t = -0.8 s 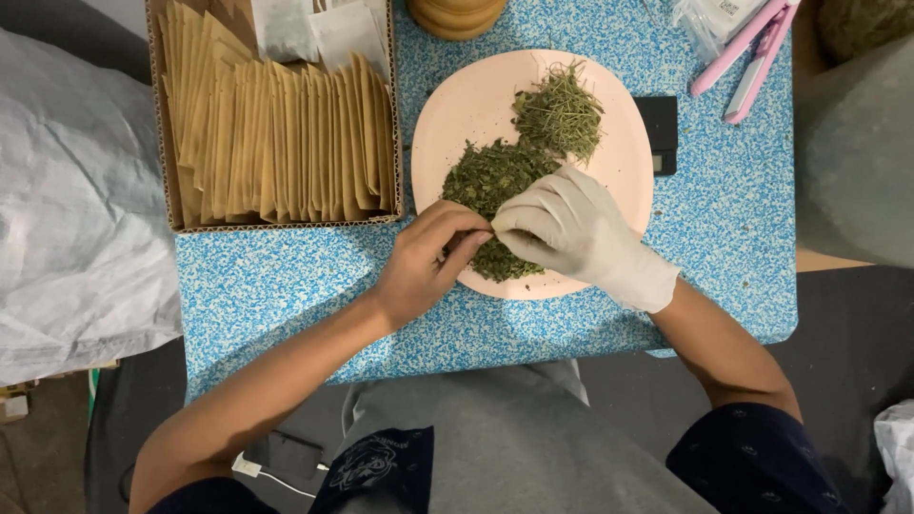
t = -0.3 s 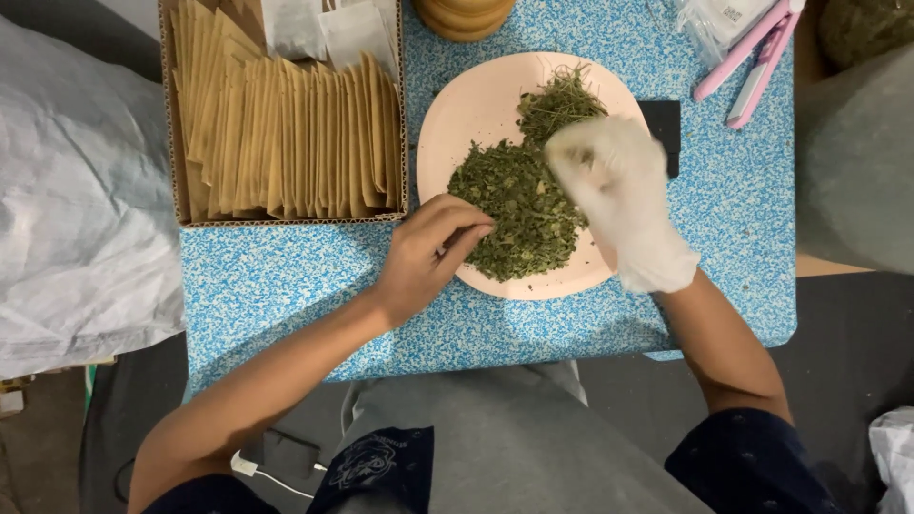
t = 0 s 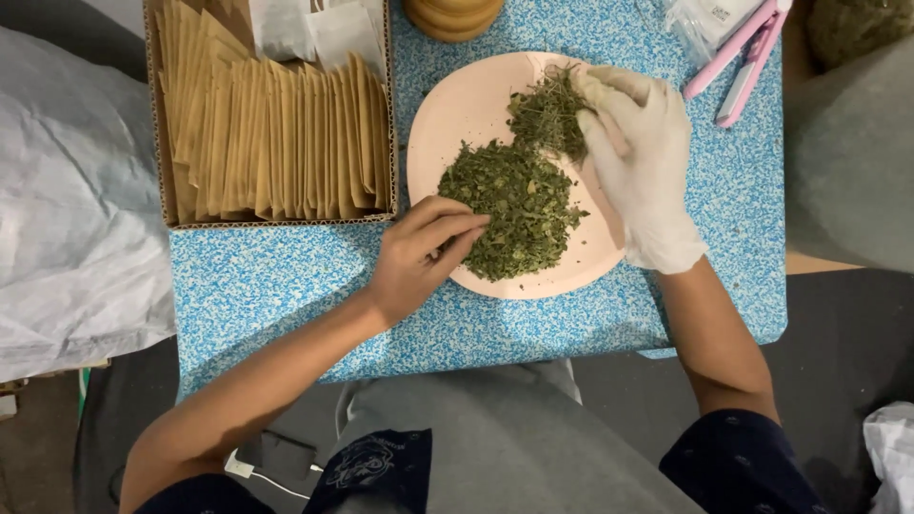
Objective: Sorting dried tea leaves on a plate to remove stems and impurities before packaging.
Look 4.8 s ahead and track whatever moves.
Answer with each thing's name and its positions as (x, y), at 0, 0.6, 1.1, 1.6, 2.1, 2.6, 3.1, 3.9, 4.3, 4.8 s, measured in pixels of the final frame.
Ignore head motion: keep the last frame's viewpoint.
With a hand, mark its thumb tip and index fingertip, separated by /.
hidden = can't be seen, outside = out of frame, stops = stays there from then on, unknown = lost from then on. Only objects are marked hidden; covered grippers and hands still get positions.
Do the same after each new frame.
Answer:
small dried tea stem: hidden hidden hidden hidden hidden hidden (495, 227) (578, 102) hidden hidden
left hand: (479, 235)/(488, 218) (474, 229)/(483, 224) (478, 236)/(483, 236) (482, 237)/(480, 241) (481, 240)/(483, 242) (490, 245)/(491, 224) (480, 233)/(478, 233) (485, 237)/(485, 230) (486, 235)/(487, 225) (492, 247)/(494, 236)
right hand: (580, 108)/(578, 79) (486, 226)/(488, 208) (488, 226)/(495, 228) (492, 225)/(492, 229) (489, 231)/(494, 227) (593, 83)/(601, 49) (487, 237)/(497, 219) (570, 99)/(580, 89) (559, 208)/(548, 203) (545, 247)/(540, 224)

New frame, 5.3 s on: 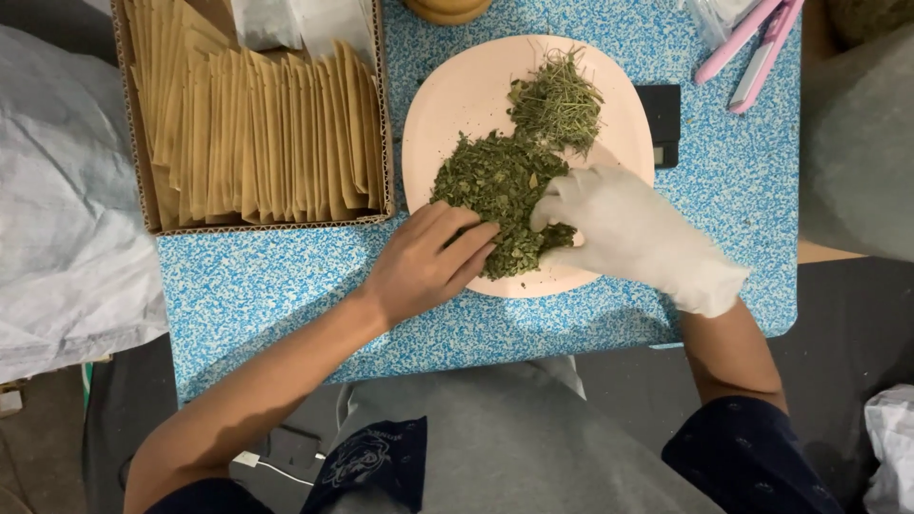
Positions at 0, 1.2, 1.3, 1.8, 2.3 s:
small dried tea stem: hidden hidden (500, 237) (532, 195) hidden
left hand: (492, 246)/(495, 236) (493, 242)/(489, 246) (496, 243)/(491, 245) (513, 259)/(509, 247) (494, 270)/(499, 266)
right hand: (535, 258)/(539, 225) (499, 261)/(515, 234) (495, 247)/(511, 234) (529, 206)/(553, 219) (536, 155)/(517, 143)

